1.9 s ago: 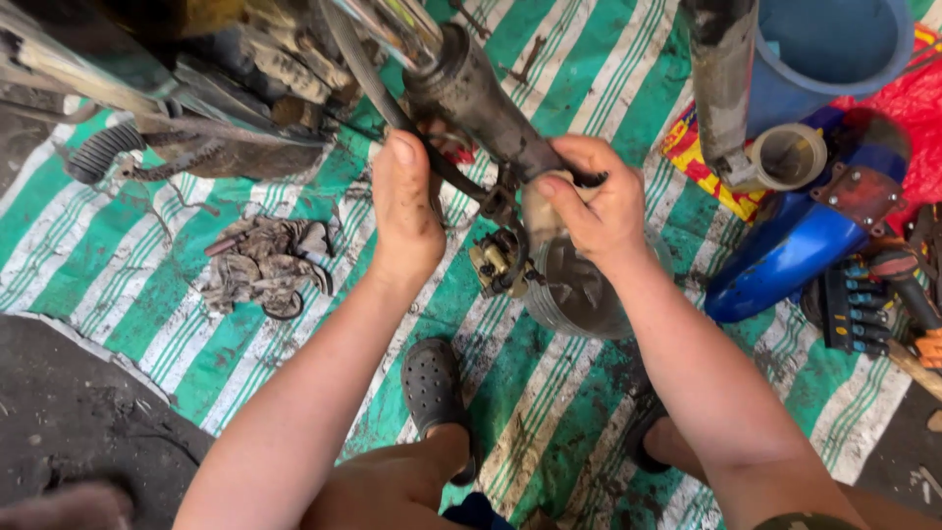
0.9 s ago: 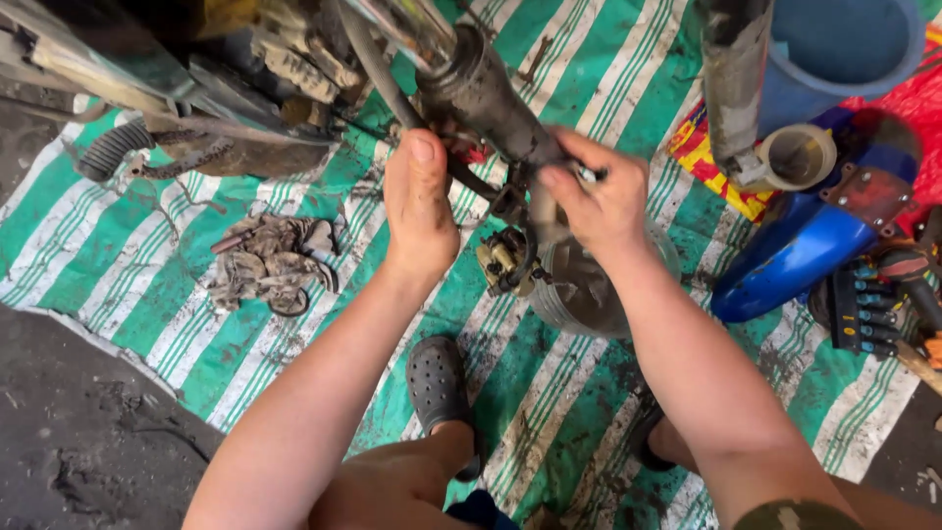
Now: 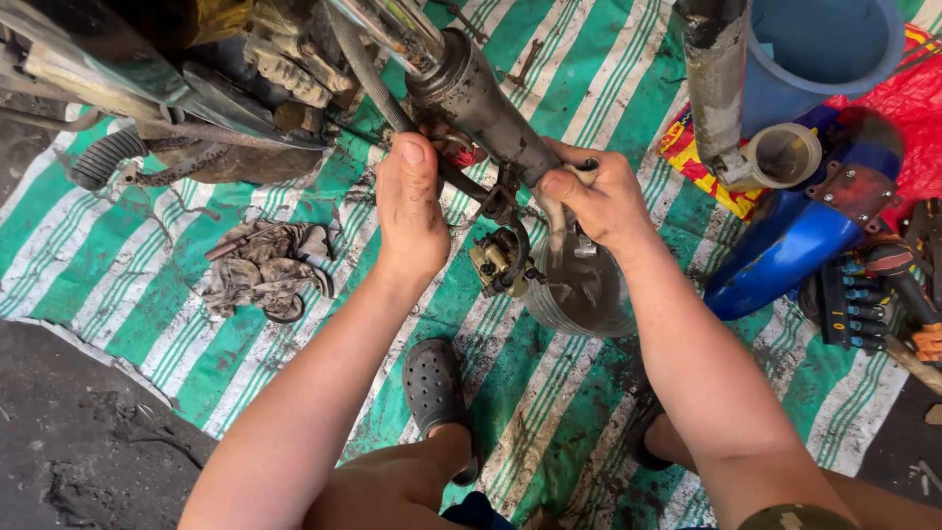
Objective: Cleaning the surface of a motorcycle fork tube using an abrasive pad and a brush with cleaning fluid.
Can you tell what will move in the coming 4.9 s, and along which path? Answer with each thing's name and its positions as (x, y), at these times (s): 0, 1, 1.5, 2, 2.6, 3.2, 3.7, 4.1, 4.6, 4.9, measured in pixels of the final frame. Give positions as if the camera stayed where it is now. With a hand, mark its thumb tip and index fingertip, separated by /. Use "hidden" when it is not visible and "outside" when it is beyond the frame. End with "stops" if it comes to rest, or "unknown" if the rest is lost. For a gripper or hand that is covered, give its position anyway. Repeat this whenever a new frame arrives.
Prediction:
folded abrasive sandpaper sheet: (556, 203) (552, 156) (646, 232) (711, 312) (576, 280) (604, 270) (638, 258) (621, 257) (587, 237) (607, 240)
left hand: (405, 148)/(455, 164) (407, 147)/(457, 167) (378, 164)/(435, 153) (632, 342)/(600, 334) (574, 327)/(565, 317) (572, 364)/(560, 351) (561, 353)/(550, 335) (458, 249)/(464, 256) (384, 133)/(412, 105) (364, 111)/(464, 73)
right hand: (536, 179)/(531, 148) (525, 154)/(519, 124) (670, 189)/(639, 199) (781, 264)/(677, 209) (582, 291)/(585, 278) (556, 299)/(560, 304) (651, 275)/(665, 276) (611, 242)/(617, 244) (578, 254)/(575, 231) (583, 246)/(602, 227)

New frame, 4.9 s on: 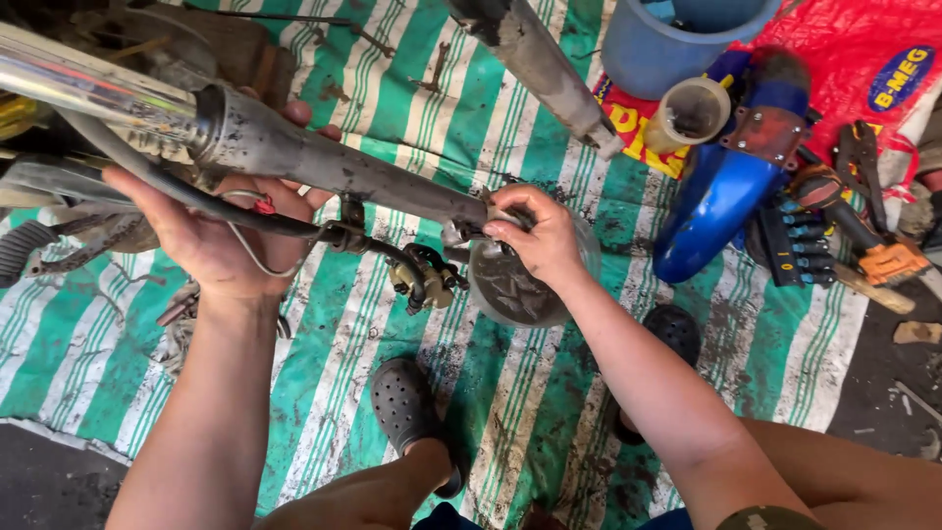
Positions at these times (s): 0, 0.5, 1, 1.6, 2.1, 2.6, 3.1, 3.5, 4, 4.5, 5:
folded abrasive sandpaper sheet: (508, 221) (489, 221) (482, 215) (461, 198) (449, 194) (478, 209) (482, 209) (486, 210) (532, 241) (500, 214) (523, 244)
left hand: (130, 173)/(244, 107) (106, 204)/(260, 108) (134, 230)/(164, 118) (126, 225)/(252, 201) (119, 203)/(251, 101) (119, 219)/(177, 100) (181, 226)/(109, 146) (180, 225)/(94, 153) (117, 215)/(245, 146) (291, 182)/(315, 193) (320, 229)/(332, 236)
right hand: (487, 232)/(498, 210) (472, 227)/(472, 192) (466, 231)/(471, 201) (438, 214)/(438, 181) (432, 214)/(429, 171) (458, 225)/(459, 186) (467, 231)/(469, 178) (465, 238)/(479, 166) (518, 240)/(515, 211) (488, 227)/(491, 193) (518, 231)/(517, 219)

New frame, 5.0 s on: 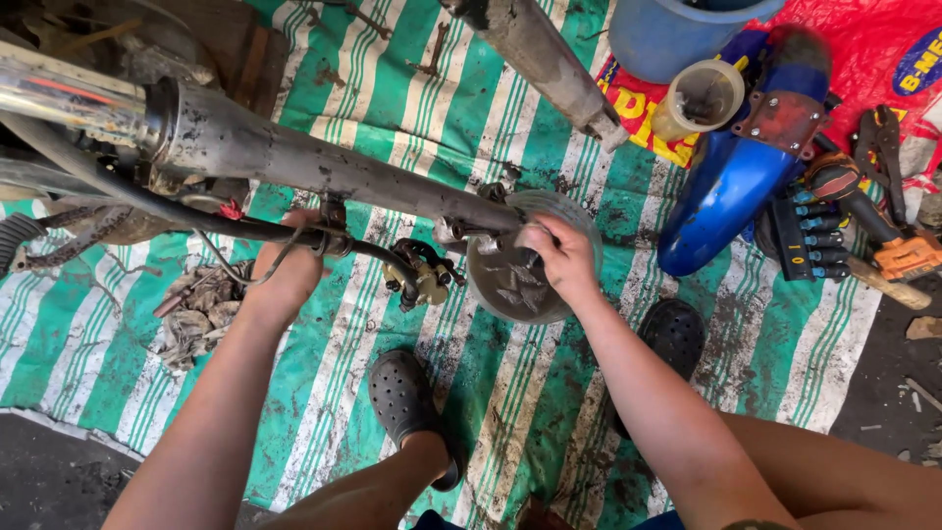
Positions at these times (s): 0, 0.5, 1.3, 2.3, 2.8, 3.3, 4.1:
folded abrasive sandpaper sheet: (533, 241) (486, 191) (499, 205) (544, 235) (507, 190) (550, 190) (471, 198)
left hand: (325, 228)/(336, 234) (449, 297)/(430, 288) (488, 215)/(469, 209) (444, 177)/(427, 154) (445, 180)/(437, 181) (493, 235)/(456, 188) (488, 231)/(467, 203)
right hand: (528, 228)/(527, 215) (490, 194)/(481, 185) (503, 196)/(501, 186) (555, 208)/(549, 229) (504, 200)/(503, 191) (550, 181)/(530, 200) (467, 213)/(463, 164)

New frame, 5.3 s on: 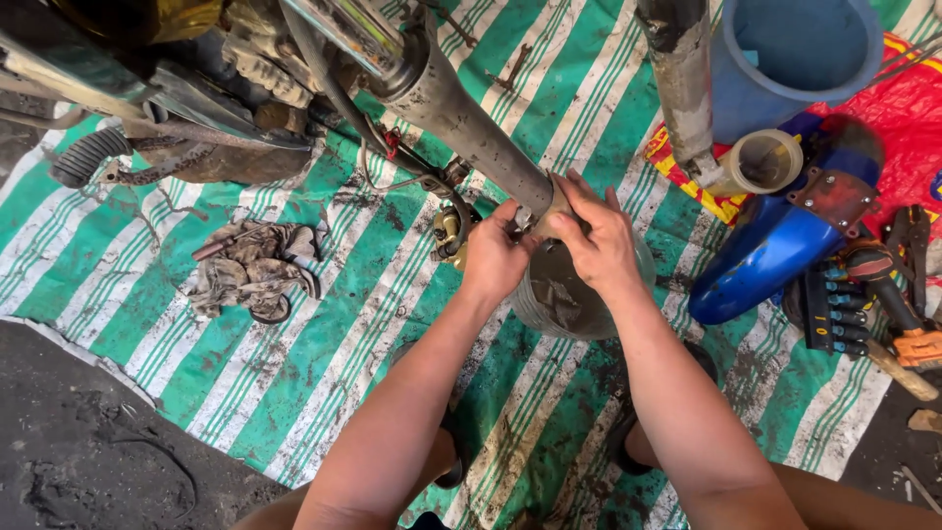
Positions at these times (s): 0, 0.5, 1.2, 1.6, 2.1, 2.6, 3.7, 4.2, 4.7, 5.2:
folded abrasive sandpaper sheet: (552, 209) (536, 199) (550, 207) (552, 203) (548, 192) (555, 204) (537, 181) (522, 171) (505, 154) (498, 135)
right hand: (543, 214)/(548, 176) (533, 208)/(537, 168) (542, 207)/(548, 170) (543, 210)/(550, 172) (540, 207)/(542, 161) (547, 215)/(549, 175) (519, 186)/(525, 144) (501, 177)/(523, 127) (494, 161)/(518, 106) (480, 151)/(509, 91)

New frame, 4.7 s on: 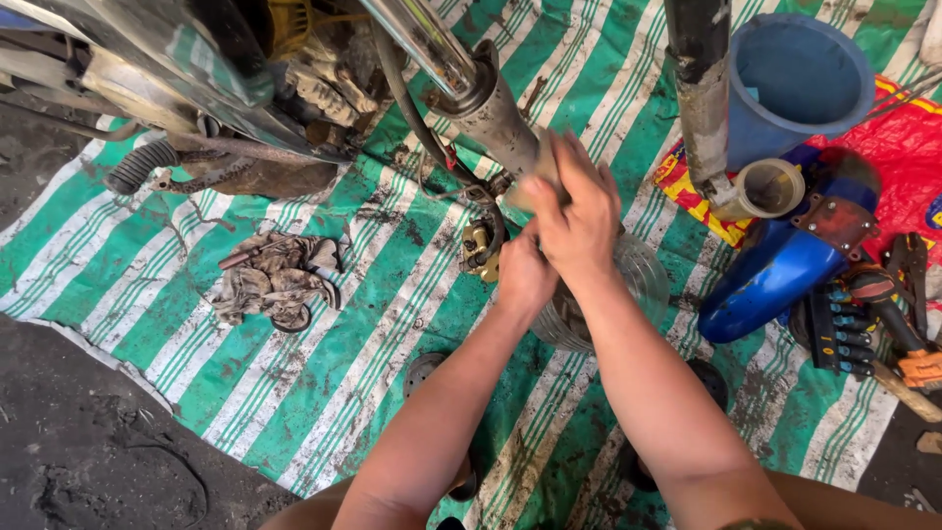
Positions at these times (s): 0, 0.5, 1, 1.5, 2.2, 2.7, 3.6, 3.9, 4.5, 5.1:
folded abrasive sandpaper sheet: (536, 174) (531, 158) (516, 147) (485, 100) (489, 99) (519, 119) (454, 80) (496, 38) (495, 12) (557, 207)
left hand: (561, 248)/(554, 248) (564, 246)/(554, 246) (563, 252)/(557, 236) (563, 250)/(555, 256) (572, 247)/(557, 227) (575, 250)/(556, 229) (567, 252)/(562, 233) (586, 247)/(563, 231) (576, 246)/(552, 228) (434, 136)/(402, 164)
right hand: (527, 180)/(548, 133) (515, 171)/(542, 120) (507, 160)/(532, 101) (472, 111)/(523, 31) (449, 130)/(489, 44) (531, 98)/(518, 42) (388, 108)/(466, 10) (461, 77)/(473, 17) (487, 43)/(474, 2) (539, 234)/(579, 175)

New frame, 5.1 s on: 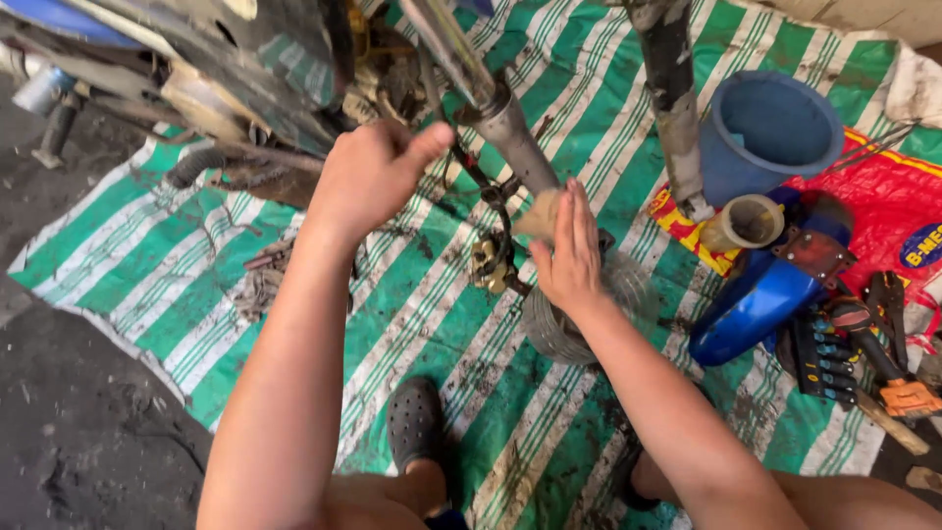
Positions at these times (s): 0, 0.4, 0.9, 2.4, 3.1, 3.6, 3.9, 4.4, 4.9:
folded abrasive sandpaper sheet: (542, 215) (476, 130) (514, 142) (517, 147) (491, 142) (500, 145) (537, 216) (549, 195) (527, 196)
left hand: (443, 140)/(414, 166) (466, 102)/(456, 102) (465, 97)/(460, 104) (467, 184)/(476, 109) (448, 171)/(470, 95) (450, 169)/(470, 97) (471, 144)/(460, 88) (513, 127)/(462, 117) (506, 125)/(456, 122)
right hand: (526, 238)/(561, 187) (460, 190)/(497, 92) (475, 208)/(479, 141) (498, 141)/(504, 100) (477, 129)/(507, 91) (482, 136)/(501, 71) (547, 215)/(552, 167) (526, 186)/(554, 137) (503, 181)/(538, 136)

